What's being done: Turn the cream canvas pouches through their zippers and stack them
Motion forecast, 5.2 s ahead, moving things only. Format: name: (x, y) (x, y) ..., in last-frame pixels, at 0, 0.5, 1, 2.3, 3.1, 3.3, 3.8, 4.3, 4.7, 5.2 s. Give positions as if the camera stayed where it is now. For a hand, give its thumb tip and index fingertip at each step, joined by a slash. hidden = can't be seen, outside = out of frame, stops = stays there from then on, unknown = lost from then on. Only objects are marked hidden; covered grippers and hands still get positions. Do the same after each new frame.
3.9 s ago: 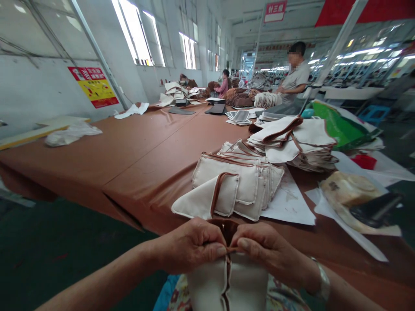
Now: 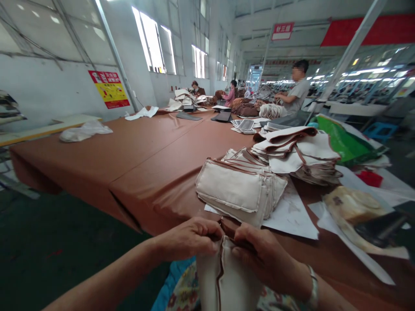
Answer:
cream canvas pouch with brown zipper: (226, 278) (227, 271) (230, 273) (236, 270) (238, 273) (239, 272) (237, 276) (239, 271) (239, 276) (242, 278)
left hand: (216, 255)/(225, 253) (233, 260)/(233, 259) (234, 268)/(234, 266) (232, 249)/(231, 248) (227, 243)/(228, 250) (222, 241)/(230, 242) (224, 244)/(226, 251) (228, 243)/(229, 245) (227, 246)/(226, 254) (234, 249)/(232, 250)
right hand: (239, 250)/(240, 250) (242, 248)/(233, 242) (242, 241)/(244, 248) (240, 242)/(242, 243) (234, 244)/(236, 254) (236, 242)/(235, 250) (234, 249)/(234, 255) (237, 240)/(235, 248) (234, 250)/(235, 253) (238, 256)/(241, 262)

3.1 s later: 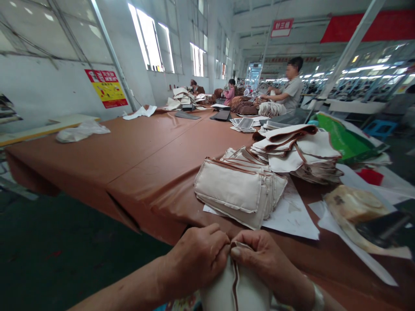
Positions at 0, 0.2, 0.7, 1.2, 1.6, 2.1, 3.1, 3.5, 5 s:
cream canvas pouch with brown zipper: (235, 285) (236, 285) (234, 288) (236, 284) (236, 289) (239, 293) stops
left hand: (225, 248)/(226, 255) (220, 247)/(228, 248) (221, 249)/(224, 256) (226, 249)/(227, 250) (224, 251)/(224, 259) (232, 254)/(230, 255) (240, 257)/(235, 257) (239, 253)/(236, 261) (233, 264)/(234, 261)
right hand: (231, 250)/(234, 260) (234, 247)/(233, 256) (232, 255)/(232, 261) (235, 245)/(233, 254) (232, 256)/(233, 258) (236, 263)/(240, 268) (239, 265)/(238, 252) (247, 250)/(248, 255) (242, 258)/(239, 262)

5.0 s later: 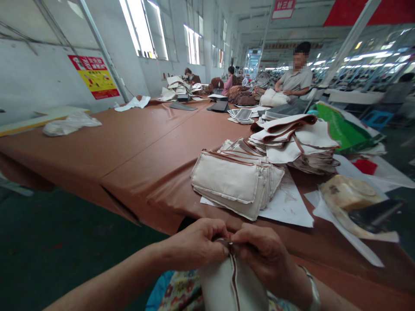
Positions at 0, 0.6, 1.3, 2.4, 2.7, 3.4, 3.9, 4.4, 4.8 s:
cream canvas pouch with brown zipper: (232, 283) (232, 297) (236, 300) (237, 289) (239, 290) (236, 288) (202, 296) (188, 287) (202, 287)
left hand: (228, 256)/(229, 252) (240, 255)/(217, 264) (233, 262)/(220, 269) (233, 252)/(228, 262) (237, 250)/(228, 256) (237, 254)/(219, 262) (234, 253)/(220, 255) (205, 259)/(191, 257) (225, 261)/(211, 247)
right hand: (237, 249)/(234, 253) (245, 266)/(236, 266) (244, 253)/(248, 274) (253, 236)/(250, 258) (240, 250)/(252, 261) (244, 252)/(253, 261) (229, 274)/(234, 257) (233, 256)/(222, 228) (221, 295)/(217, 253)

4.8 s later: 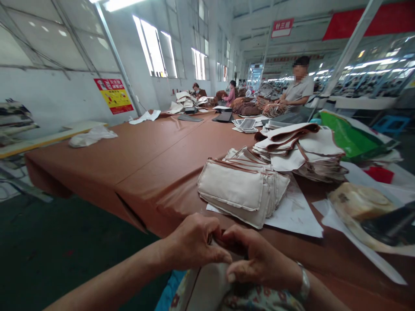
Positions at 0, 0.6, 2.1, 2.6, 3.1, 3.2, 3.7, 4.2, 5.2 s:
cream canvas pouch with brown zipper: (209, 281) (235, 269) (239, 280) (244, 274) (246, 275) (246, 275) (245, 277) (247, 282) (250, 291)
left hand: (230, 259)/(217, 246) (236, 245)/(234, 235) (238, 264)/(239, 261) (244, 243)/(238, 241) (243, 242)/(238, 244) (245, 241)/(239, 243) (249, 242)/(243, 250) (245, 249)/(240, 260) (251, 256)/(241, 266)
right hand: (226, 287)/(223, 251) (243, 232)/(239, 233) (249, 247)/(254, 257) (246, 229)/(252, 241) (244, 237)/(250, 245) (243, 236)/(250, 246) (247, 237)/(253, 247) (246, 246)/(245, 248) (266, 239)/(258, 255)

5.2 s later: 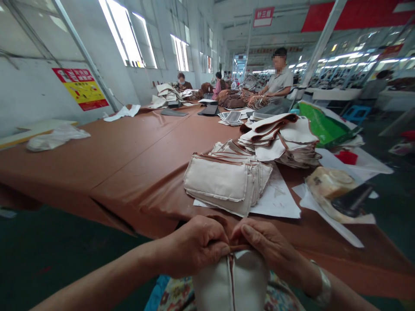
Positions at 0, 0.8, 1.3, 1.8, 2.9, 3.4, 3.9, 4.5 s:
cream canvas pouch with brown zipper: (231, 282) (234, 268) (208, 224) (270, 131) stops
cream canvas pouch with brown zipper: (216, 178) (216, 178) (216, 178) (216, 178) (216, 189) (202, 204) (213, 264) hidden
left hand: (229, 249)/(220, 260) (235, 238)/(220, 252) unknown
right hand: (243, 231)/(238, 247) (235, 239)/(242, 251) (210, 207)/(206, 208) (251, 155)/(251, 155) (244, 166)/(238, 165) (199, 200)/(195, 186) (233, 238)/(225, 242) outside

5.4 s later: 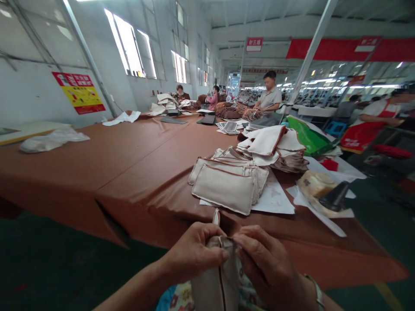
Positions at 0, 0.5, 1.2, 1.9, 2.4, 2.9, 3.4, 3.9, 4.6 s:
cream canvas pouch with brown zipper: (217, 278) (222, 256) (229, 238) (232, 235) (230, 233) (234, 238) (232, 239) (231, 238) (234, 237)
left hand: (225, 259)/(228, 253) (224, 250)/(231, 244) (232, 233)/(236, 230) (238, 229)/(237, 230) (236, 230)/(232, 232) (230, 227)/(239, 232) (237, 222)/(233, 231) (236, 226)/(235, 231) (233, 220)/(230, 230)
right hand: (242, 256)/(232, 240) (238, 235)/(228, 231) (245, 227)/(234, 217) (243, 218)/(239, 220) (250, 208)/(235, 203) (246, 233)/(243, 218) (243, 227)/(245, 227) (243, 223)/(245, 226) (241, 219)/(241, 231)

